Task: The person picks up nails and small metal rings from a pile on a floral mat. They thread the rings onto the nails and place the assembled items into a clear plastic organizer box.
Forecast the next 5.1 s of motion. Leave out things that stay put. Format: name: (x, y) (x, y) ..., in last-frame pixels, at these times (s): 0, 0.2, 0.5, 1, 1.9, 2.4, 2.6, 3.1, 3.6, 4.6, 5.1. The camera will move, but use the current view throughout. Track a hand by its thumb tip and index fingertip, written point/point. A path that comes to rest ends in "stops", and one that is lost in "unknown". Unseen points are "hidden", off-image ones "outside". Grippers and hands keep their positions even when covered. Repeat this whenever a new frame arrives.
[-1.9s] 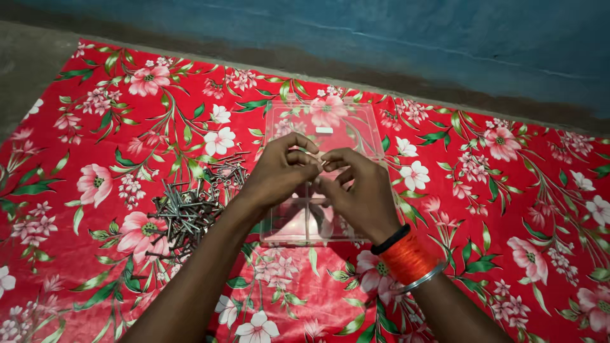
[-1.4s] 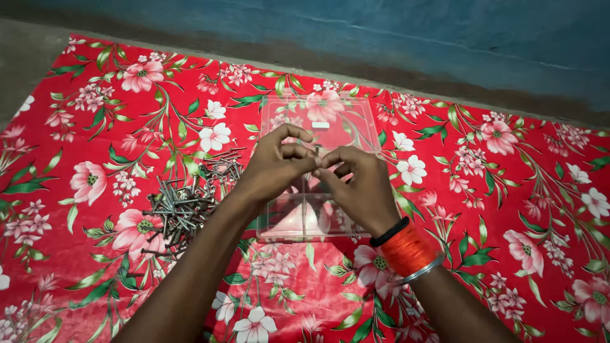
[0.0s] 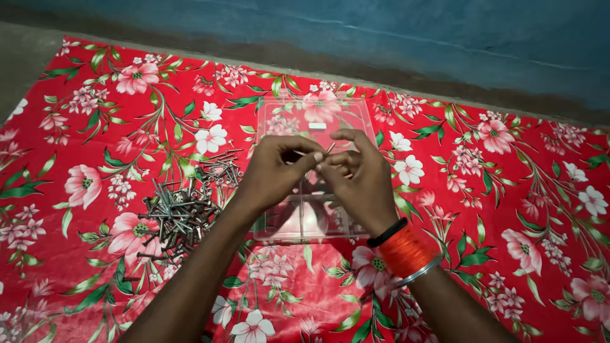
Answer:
steel nail: (328, 152) (330, 153) (322, 157) (329, 155) (270, 127) (320, 171) (312, 157) (316, 151) (305, 150) (313, 154) (319, 159)
left hand: (318, 159)/(322, 157) (321, 166)/(325, 153) (317, 153)/(325, 141) (316, 159)/(321, 149) (258, 108)/(258, 135) (323, 162)/(315, 167) (313, 155)/(311, 163) (314, 156)/(312, 147) (315, 154)/(318, 146) (304, 150)/(309, 142) (311, 159)/(317, 159)
right hand: (323, 168)/(334, 140) (330, 157)/(334, 145) (333, 149)/(314, 166) (348, 149)/(336, 160) (378, 142)/(371, 143) (327, 160)/(320, 161) (321, 177)/(317, 151) (328, 161)/(323, 160) (331, 154)/(318, 160) (325, 167)/(318, 154) (328, 159)/(327, 158)

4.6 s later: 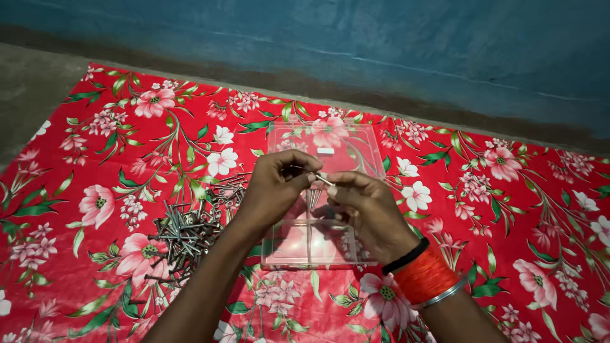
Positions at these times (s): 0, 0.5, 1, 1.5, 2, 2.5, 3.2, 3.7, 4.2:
steel nail: (323, 179) (329, 184) (323, 187) (336, 184) (322, 195) (341, 174) (330, 185) (334, 186) (329, 181)
left hand: (314, 175)/(319, 167) (321, 183)/(327, 184) (323, 178)/(328, 182) (330, 189)/(332, 179) (327, 181)/(328, 175) (330, 186)/(330, 190) (325, 189)/(324, 185) (324, 183)/(324, 179) (327, 184)/(321, 162)
right hand: (335, 192)/(328, 179) (338, 184)/(337, 182) (327, 195)/(325, 194) (342, 179)/(332, 188) (330, 188)/(321, 189) (344, 179)/(341, 179) (344, 181)/(345, 171) (335, 193)/(337, 183) (333, 195)/(335, 173)

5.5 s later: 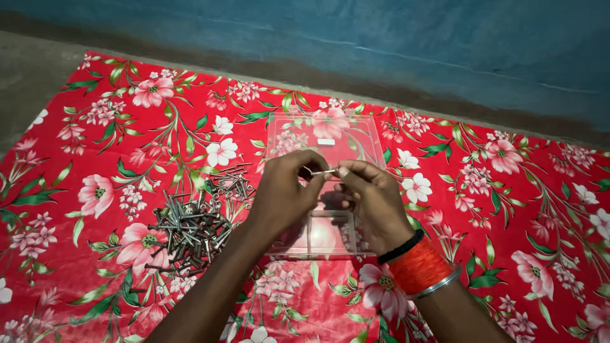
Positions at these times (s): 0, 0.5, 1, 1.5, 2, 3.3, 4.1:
steel nail: (324, 171) (325, 166) (327, 167) (320, 163) (330, 169) (352, 157) (321, 159)
left hand: (323, 176)/(323, 171) (324, 177)/(315, 173) (323, 174)/(320, 171) (321, 169)/(322, 161) (324, 171)/(329, 165) (316, 160)/(320, 155) (317, 163)/(317, 157)
right hand: (344, 170)/(339, 169) (335, 173)/(334, 159) (335, 176)/(334, 164) (333, 176)/(328, 172) (338, 167)/(325, 179) (360, 169)/(345, 175) (336, 175)/(330, 184)

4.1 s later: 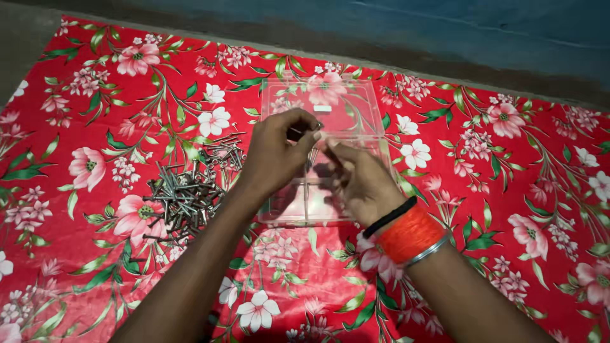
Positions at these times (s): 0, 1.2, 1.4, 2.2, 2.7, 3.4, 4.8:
steel nail: (318, 129) (316, 138) (326, 152) (317, 141) (332, 138) (327, 147) (324, 140)
left hand: (315, 133)/(315, 126) (324, 146)/(324, 139) (323, 141)/(326, 141) (312, 135)/(320, 123) (321, 142)/(318, 152) (325, 140)/(323, 125) (321, 150)/(325, 144)
right hand: (335, 146)/(328, 155) (334, 155)/(324, 138) (334, 155)/(330, 140) (329, 147)/(320, 150) (339, 138)/(337, 128) (325, 154)/(327, 142) (328, 150)/(327, 141)

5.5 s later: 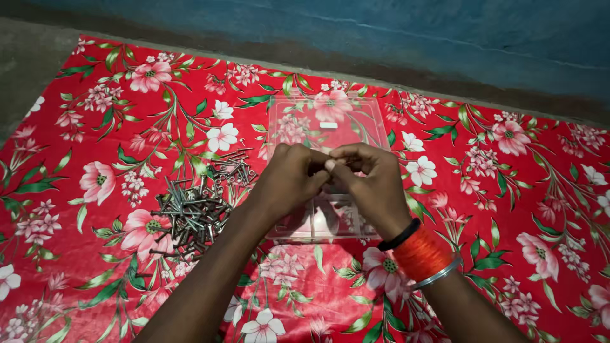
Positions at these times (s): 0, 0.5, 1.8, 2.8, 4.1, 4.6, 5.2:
steel nail: (331, 150) (333, 147) (334, 142) (341, 146) (315, 120) (322, 137) (342, 144)
left hand: (330, 171)/(333, 167) (322, 146)/(331, 143) (322, 134)/(321, 145) (338, 159)/(339, 161) (305, 123)/(317, 122) (306, 125)/(310, 149) (332, 152)/(328, 134)
right hand: (332, 166)/(330, 159) (345, 153)/(346, 148) (339, 153)/(340, 137) (343, 152)/(346, 137) (358, 136)/(351, 139) (342, 153)/(343, 137) (357, 143)/(345, 152)

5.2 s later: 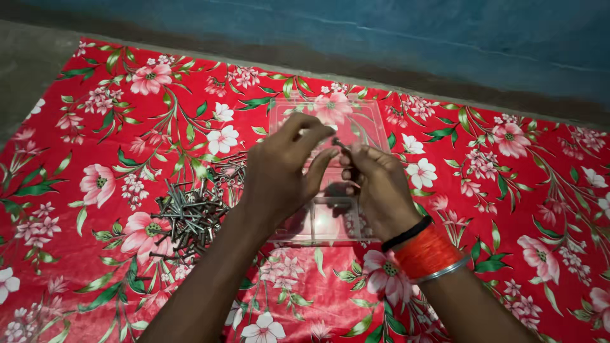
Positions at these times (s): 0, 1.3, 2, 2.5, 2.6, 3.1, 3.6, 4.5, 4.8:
steel nail: (341, 146) (332, 152) (341, 144) (341, 148) (338, 146) (328, 155) (337, 156) (331, 156) (318, 159)
left hand: (331, 154)/(328, 136) (326, 137)/(318, 170) (332, 153)/(334, 142) (321, 150)/(334, 143) (322, 149)/(334, 142) (323, 141)/(314, 159) (337, 158)/(327, 175) (331, 161)/(332, 164) (326, 163)/(323, 162)
right hand: (357, 144)/(344, 154) (338, 157)/(334, 147) (344, 156)/(332, 160) (342, 156)/(334, 158) (342, 155)/(334, 144) (337, 158)/(335, 146) (346, 159)/(347, 146) (331, 172)/(330, 149) (331, 177)/(330, 168)

